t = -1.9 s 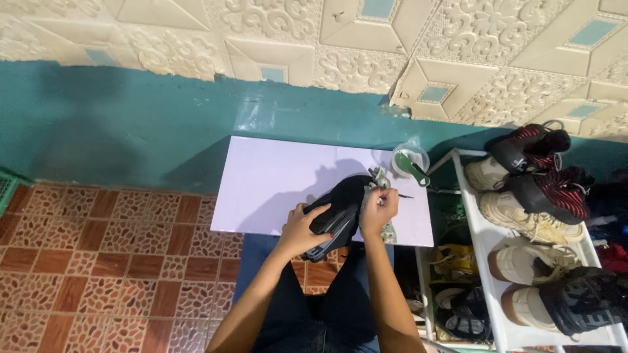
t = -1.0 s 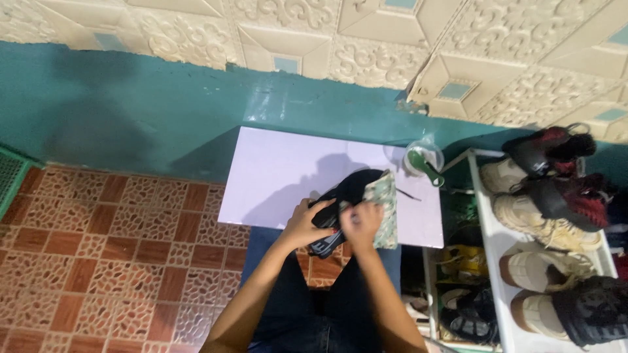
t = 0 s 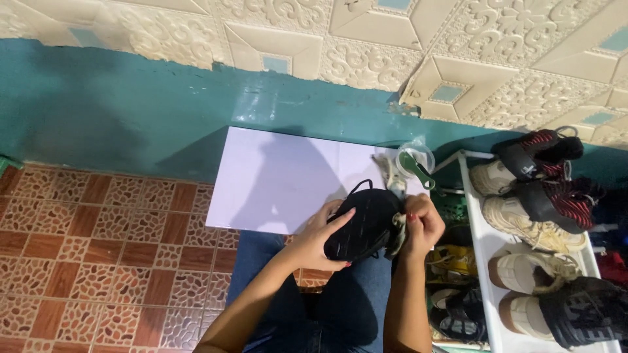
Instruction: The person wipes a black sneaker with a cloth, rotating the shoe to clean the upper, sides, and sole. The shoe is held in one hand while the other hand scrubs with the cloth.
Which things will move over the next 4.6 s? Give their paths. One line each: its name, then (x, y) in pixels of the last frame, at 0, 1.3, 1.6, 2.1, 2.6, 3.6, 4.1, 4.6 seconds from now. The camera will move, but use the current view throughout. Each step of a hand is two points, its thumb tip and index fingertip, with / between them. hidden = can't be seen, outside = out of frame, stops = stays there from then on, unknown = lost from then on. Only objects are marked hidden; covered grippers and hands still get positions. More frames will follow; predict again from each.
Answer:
black sneaker: (365, 224) (338, 239) (323, 240) (314, 242) (322, 242) (314, 245) (312, 245) (314, 239)
green patterned cloth: (396, 206) (352, 207) (344, 206) (332, 207) (337, 202) (337, 213) (337, 213) (345, 214)
left hand: (348, 264)/(356, 209) (341, 269)/(345, 204) (336, 267)/(330, 203) (330, 262)/(319, 205) (332, 262)/(325, 211) (321, 265)/(326, 222) (317, 265)/(323, 221) (323, 253)/(308, 217)
right hand: (407, 214)/(410, 224) (364, 217)/(366, 232) (338, 236)/(345, 247) (331, 231)/(341, 248) (341, 208)/(350, 217) (341, 222)/(344, 235) (338, 224)/(348, 235) (335, 213)/(343, 223)

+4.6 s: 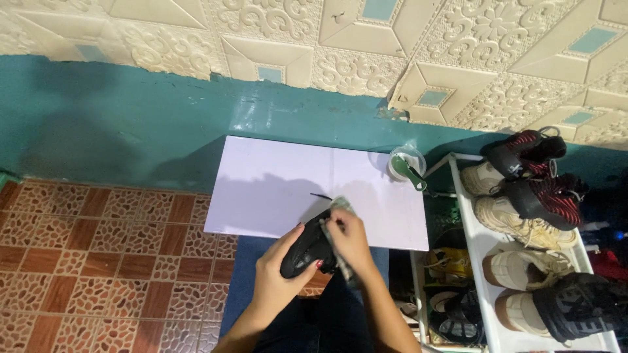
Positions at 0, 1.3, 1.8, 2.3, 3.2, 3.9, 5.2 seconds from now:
black sneaker: (308, 249) (310, 252) (318, 251) (319, 254) (324, 248) (320, 251) (319, 254)
green patterned cloth: (339, 224) (341, 213) (341, 221) (343, 239) (350, 221) (350, 221) (347, 203)
left hand: (317, 263)/(302, 227) (317, 266)/(311, 233) (320, 272)/(312, 240) (324, 273)/(317, 242) (327, 267)/(317, 236) (323, 264)/(316, 232) (324, 268)/(317, 238)
right hand: (330, 223)/(337, 233) (331, 222)/(337, 231) (340, 207)/(347, 214) (335, 211)/(333, 218) (347, 204)/(353, 213) (342, 207)/(344, 217) (332, 210)/(331, 220)

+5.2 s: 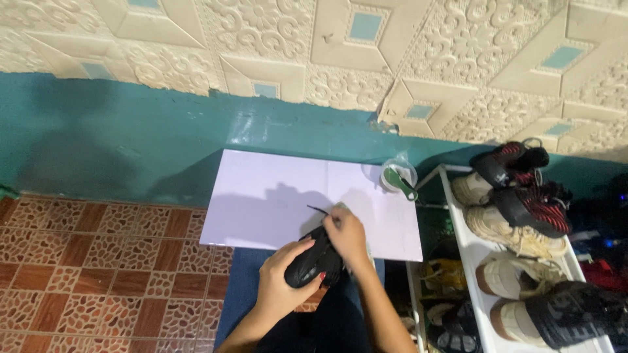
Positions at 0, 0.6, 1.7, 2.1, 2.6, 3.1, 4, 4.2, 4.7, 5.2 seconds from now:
left hand: (321, 273)/(313, 243) (316, 274)/(308, 243) (308, 270)/(300, 241) (308, 272)/(299, 242) (314, 274)/(306, 244) (315, 273)/(305, 243) (315, 277)/(305, 247) (312, 274)/(303, 244) (314, 277)/(306, 247) (318, 278)/(309, 248)
right hand: (328, 218)/(328, 227) (329, 219)/(331, 225) (339, 205)/(349, 214) (334, 218)/(339, 225) (334, 231)/(343, 241) (331, 231)/(341, 239) (347, 221)/(351, 228) (348, 214)/(354, 222) (349, 209)/(356, 217) (334, 220)/(337, 228)

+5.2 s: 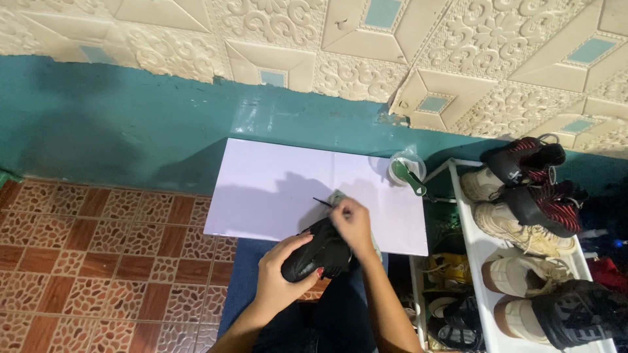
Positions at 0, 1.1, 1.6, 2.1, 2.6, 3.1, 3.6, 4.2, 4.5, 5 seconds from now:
black sneaker: (318, 251) (317, 253) (323, 250) (317, 255) (312, 255) (323, 252) (321, 253) (302, 226) (308, 223) (299, 212)
green patterned cloth: (339, 201) (344, 207) (353, 214) (345, 215) (346, 218) (355, 220) (354, 218) (363, 236) (362, 242) (388, 235)
left hand: (319, 268)/(311, 238) (319, 268)/(311, 238) (321, 272)/(313, 242) (320, 273)/(312, 242) (320, 269)/(311, 239) (316, 270)/(308, 239) (315, 270)/(306, 239) (265, 234)/(256, 218) (268, 238)/(256, 226) (269, 226)/(267, 210)
right hand: (336, 210)/(339, 219) (343, 221)/(345, 230) (357, 210)/(364, 220) (346, 227)/(348, 238) (338, 232)/(345, 247) (359, 209)/(364, 223) (362, 210)/(365, 225) (372, 212)/(379, 224) (374, 215)/(373, 224) (402, 210)/(397, 222)

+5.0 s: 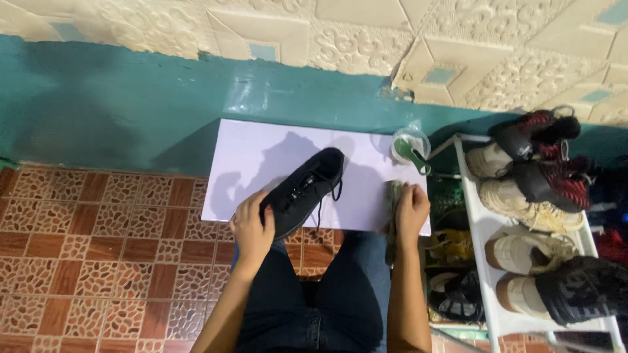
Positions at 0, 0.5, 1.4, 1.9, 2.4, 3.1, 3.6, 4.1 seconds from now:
black sneaker: (300, 192) (309, 190) (288, 173) (291, 169) (294, 173) (313, 187) (323, 196) (327, 193)
green patterned cloth: (392, 214) (384, 207) (339, 168) (339, 203) (383, 215) (368, 218) (352, 177) (354, 185)
left hand: (269, 208)/(267, 192) (313, 213)/(307, 194) (280, 191)/(275, 194) (290, 183)/(283, 187) (297, 185)/(288, 183) (316, 199)/(308, 193) (330, 223)/(323, 202) (329, 222)/(324, 199)
right hand: (407, 187)/(402, 200) (361, 214)/(373, 194) (315, 183)/(316, 161) (313, 220)/(314, 201) (365, 228)/(371, 208) (368, 225)/(377, 206) (339, 181)/(347, 178) (351, 183)/(361, 179)

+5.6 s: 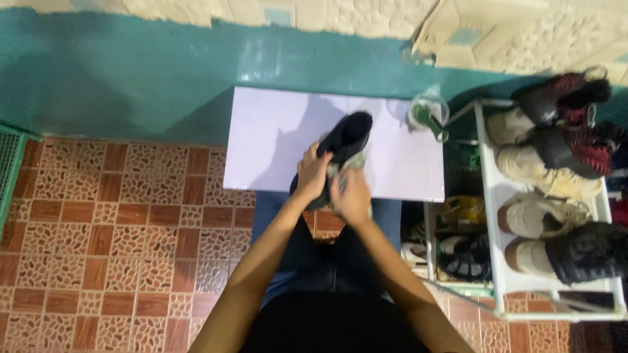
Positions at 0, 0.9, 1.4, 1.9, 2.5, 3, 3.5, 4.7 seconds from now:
black sneaker: (336, 154) (335, 151) (338, 158) (338, 159) (339, 162) (339, 164) (343, 156) (323, 187)
green patterned cloth: (351, 172) (331, 209) (352, 185) (356, 188) (355, 190) (356, 189) (346, 247) (369, 213)
left hand: (329, 157)/(332, 156) (332, 157)/(330, 157) (335, 162)/(331, 161) (334, 161)/(332, 160) (336, 164)/(334, 162) (336, 166)/(333, 165) (340, 164)/(339, 156) (354, 183)/(348, 188)
right hand: (336, 178)/(342, 176) (328, 204)/(331, 199) (350, 168)/(355, 164) (359, 166)/(363, 161) (361, 167)/(365, 162) (364, 165)/(368, 161) (336, 219)/(338, 212) (393, 187)/(394, 187)

